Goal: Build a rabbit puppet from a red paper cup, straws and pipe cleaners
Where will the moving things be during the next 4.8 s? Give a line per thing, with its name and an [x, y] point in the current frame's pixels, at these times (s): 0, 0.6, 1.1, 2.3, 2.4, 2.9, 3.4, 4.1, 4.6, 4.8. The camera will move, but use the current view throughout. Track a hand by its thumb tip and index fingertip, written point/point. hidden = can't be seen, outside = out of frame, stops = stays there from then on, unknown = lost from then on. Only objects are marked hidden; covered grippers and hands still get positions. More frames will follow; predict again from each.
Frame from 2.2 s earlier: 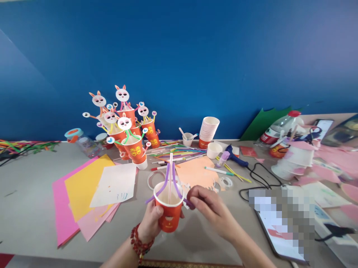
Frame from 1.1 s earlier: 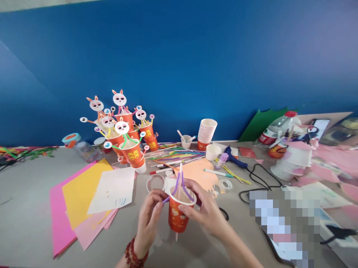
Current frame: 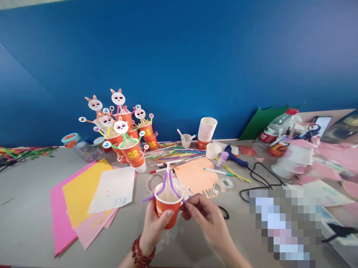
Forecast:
red paper cup with purple and white straws: [168, 207] [175, 210] [177, 210] [175, 211] [174, 210] [177, 212] [177, 210] [175, 216] [173, 219] [172, 218]
left hand: [171, 208]/[166, 189] [180, 218]/[175, 192] [183, 220]/[177, 191] [168, 207]/[166, 191] [166, 205]/[166, 191] [170, 208]/[170, 191] [142, 182]/[159, 178] [177, 182]/[177, 181] [180, 192]/[180, 187] [180, 196]/[181, 189]
right hand: [187, 203]/[186, 211] [177, 185]/[178, 186] [178, 180]/[184, 187] [178, 219]/[177, 186] [188, 211]/[182, 185] [180, 208]/[180, 185] [186, 204]/[179, 183] [180, 211]/[178, 198] [178, 212]/[176, 201] [177, 213]/[176, 201]

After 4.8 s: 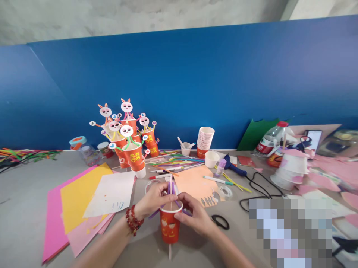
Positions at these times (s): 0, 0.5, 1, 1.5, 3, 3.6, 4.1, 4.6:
red paper cup with purple and white straws: [170, 220] [169, 222] [175, 208] [171, 203] [167, 204] [168, 201] [174, 196] [176, 199]
left hand: [179, 197]/[180, 191] [176, 198]/[177, 197] [160, 203]/[177, 183] [167, 197]/[171, 181] [163, 201]/[174, 188] [152, 187]/[167, 176] [175, 194]/[181, 192] [179, 194]/[181, 198]
right hand: [175, 214]/[174, 205] [173, 217]/[173, 208] [184, 203]/[181, 191] [181, 207]/[183, 182] [184, 207]/[180, 197] [186, 209]/[181, 202] [188, 205]/[181, 199] [187, 205]/[182, 200]

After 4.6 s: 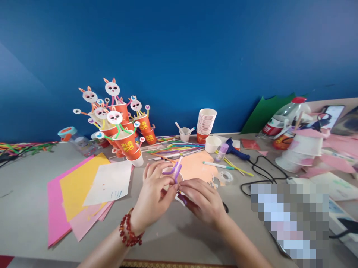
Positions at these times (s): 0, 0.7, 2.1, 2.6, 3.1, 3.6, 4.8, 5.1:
left hand: [174, 184]/[177, 188] [174, 184]/[177, 191] [177, 184]/[179, 193] [180, 188]/[180, 196] [177, 194]/[182, 198] [173, 200]/[180, 202] [177, 195]/[178, 186] [178, 195]/[172, 176]
right hand: [184, 195]/[178, 191] [187, 197]/[181, 198] [187, 196]/[182, 195] [189, 198]/[185, 198] [186, 197]/[184, 192] [184, 200]/[183, 198] [186, 197]/[184, 186] [182, 199]/[181, 184]

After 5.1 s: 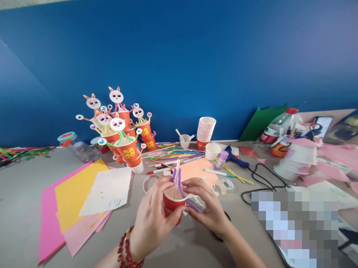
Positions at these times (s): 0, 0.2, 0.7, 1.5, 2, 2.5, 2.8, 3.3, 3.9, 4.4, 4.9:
red paper cup with purple and white straws: [174, 203] [177, 209] [180, 216] [172, 205] [177, 215] [175, 200] [174, 201] [174, 222] [173, 219] [175, 213] [176, 206]
left hand: [180, 205]/[174, 184] [180, 214]/[169, 176] [160, 200]/[171, 191] [162, 216]/[170, 188] [168, 218]/[178, 195] [184, 227]/[170, 185] [188, 231]/[169, 180] [166, 245]/[168, 175] [165, 230]/[162, 195] [175, 217]/[185, 209] [176, 210]/[184, 204]
right hand: [185, 208]/[183, 192] [188, 209]/[187, 195] [196, 207]/[191, 194] [202, 212]/[193, 192] [183, 197]/[179, 199] [188, 187]/[196, 200] [187, 190]/[193, 203] [197, 205]/[186, 203] [189, 213]/[185, 216] [188, 210]/[184, 210] [187, 215]/[182, 212]

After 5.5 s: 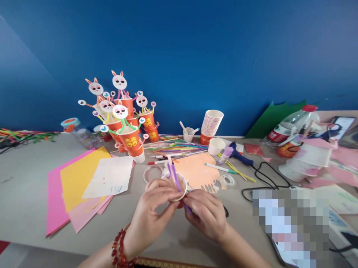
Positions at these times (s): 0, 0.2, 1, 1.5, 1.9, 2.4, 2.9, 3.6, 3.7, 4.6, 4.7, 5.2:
left hand: [178, 200]/[186, 197] [175, 198]/[183, 196] [179, 194]/[181, 194] [179, 198]/[183, 197] [182, 199]/[185, 196] [177, 206]/[187, 193] [178, 203]/[186, 200] [177, 203]/[185, 207] stops
right hand: [187, 206]/[182, 203] [188, 206]/[182, 204] [191, 207]/[182, 205] [190, 206]/[184, 209] [192, 207]/[187, 211] [192, 207]/[186, 205] [193, 205]/[188, 202] [191, 205]/[186, 195] [192, 205]/[186, 196] [190, 200]/[186, 197] [190, 200]/[187, 193] [188, 201]/[186, 193]

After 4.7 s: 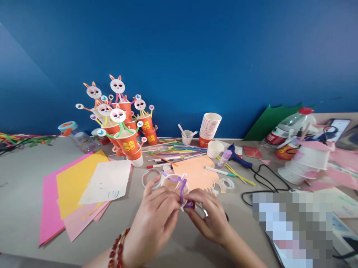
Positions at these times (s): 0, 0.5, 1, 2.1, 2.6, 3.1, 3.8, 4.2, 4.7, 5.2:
left hand: [175, 205]/[182, 213] [176, 205]/[185, 212] [184, 206]/[183, 211] [179, 205]/[183, 210] [177, 207]/[182, 207] [176, 207]/[183, 207] [176, 200]/[183, 200] [175, 200]/[184, 203] [177, 200]/[184, 207] [179, 203]/[186, 210]
right hand: [189, 206]/[185, 199] [187, 207]/[185, 199] [187, 207]/[186, 202] [188, 210]/[186, 206] [189, 214]/[187, 207] [188, 212]/[185, 206] [187, 205]/[187, 206] [187, 205]/[187, 206] [188, 204]/[188, 205] [188, 209]/[189, 214]

